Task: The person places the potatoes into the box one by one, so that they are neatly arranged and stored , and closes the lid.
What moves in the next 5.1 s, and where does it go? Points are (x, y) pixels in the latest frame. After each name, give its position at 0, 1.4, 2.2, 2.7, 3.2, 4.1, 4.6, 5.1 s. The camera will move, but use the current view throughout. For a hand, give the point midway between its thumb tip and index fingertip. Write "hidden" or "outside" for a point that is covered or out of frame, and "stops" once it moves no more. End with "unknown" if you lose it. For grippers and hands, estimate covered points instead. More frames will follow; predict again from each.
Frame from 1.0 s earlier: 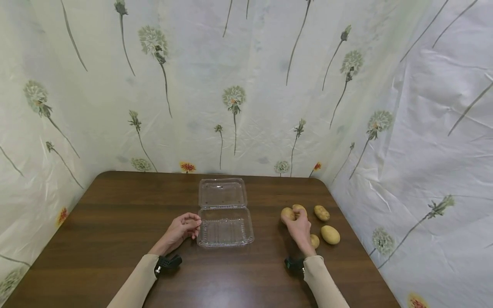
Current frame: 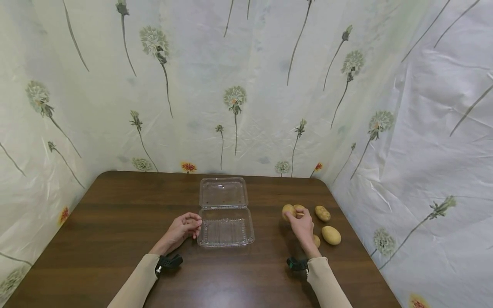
oval yellow potato: (288, 211) (279, 201) (261, 194) (246, 196) (232, 200) (215, 214) (211, 219) (209, 220)
right hand: (299, 208) (287, 198) (271, 191) (257, 193) (242, 197) (225, 210) (223, 214) (220, 216)

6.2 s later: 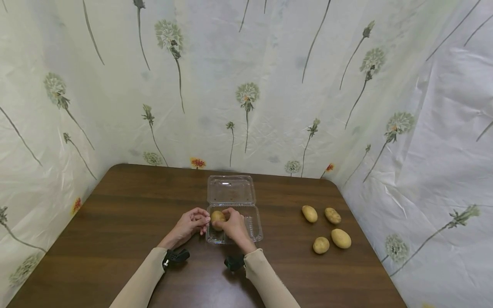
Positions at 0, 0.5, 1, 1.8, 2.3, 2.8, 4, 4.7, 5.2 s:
right hand: (229, 215) (229, 214) (232, 212) (242, 206) (258, 205) (267, 206) (302, 221) (322, 223) (330, 228)

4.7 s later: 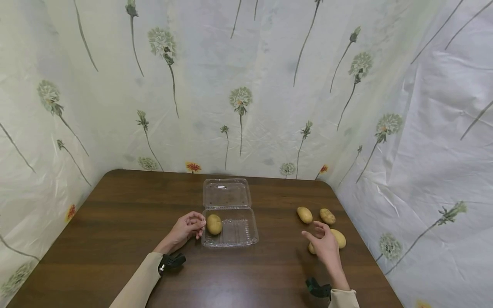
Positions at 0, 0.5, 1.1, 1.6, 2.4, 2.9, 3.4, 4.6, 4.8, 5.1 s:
small round yellow potato: (313, 247) (313, 247) (315, 246) (315, 245) (314, 244) (314, 243) (315, 242) (315, 239) (314, 238) (312, 234)
right hand: (316, 223) (324, 228) (326, 235) (321, 236) (319, 236) (320, 236) (320, 235) (320, 232) (320, 231) (318, 227)

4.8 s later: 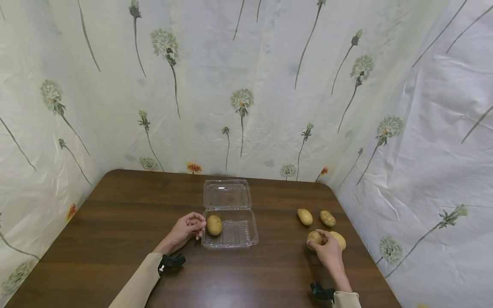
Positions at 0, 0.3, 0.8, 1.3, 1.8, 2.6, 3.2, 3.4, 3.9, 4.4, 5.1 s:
small round yellow potato: (314, 240) (313, 236) (310, 231) (305, 228) (295, 223) (279, 214) (265, 208) (259, 206) (251, 206) (239, 211) (231, 218)
right hand: (320, 233) (318, 229) (315, 225) (310, 222) (301, 216) (285, 209) (271, 204) (265, 202) (257, 201) (245, 208) (239, 214)

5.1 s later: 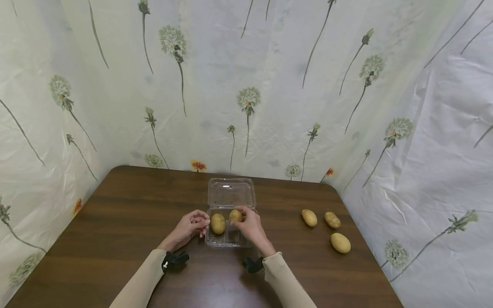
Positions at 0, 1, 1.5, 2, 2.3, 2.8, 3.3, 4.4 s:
right hand: (243, 213) (240, 218) (241, 219) (241, 218) (242, 217) (242, 216) (246, 212) (261, 211)

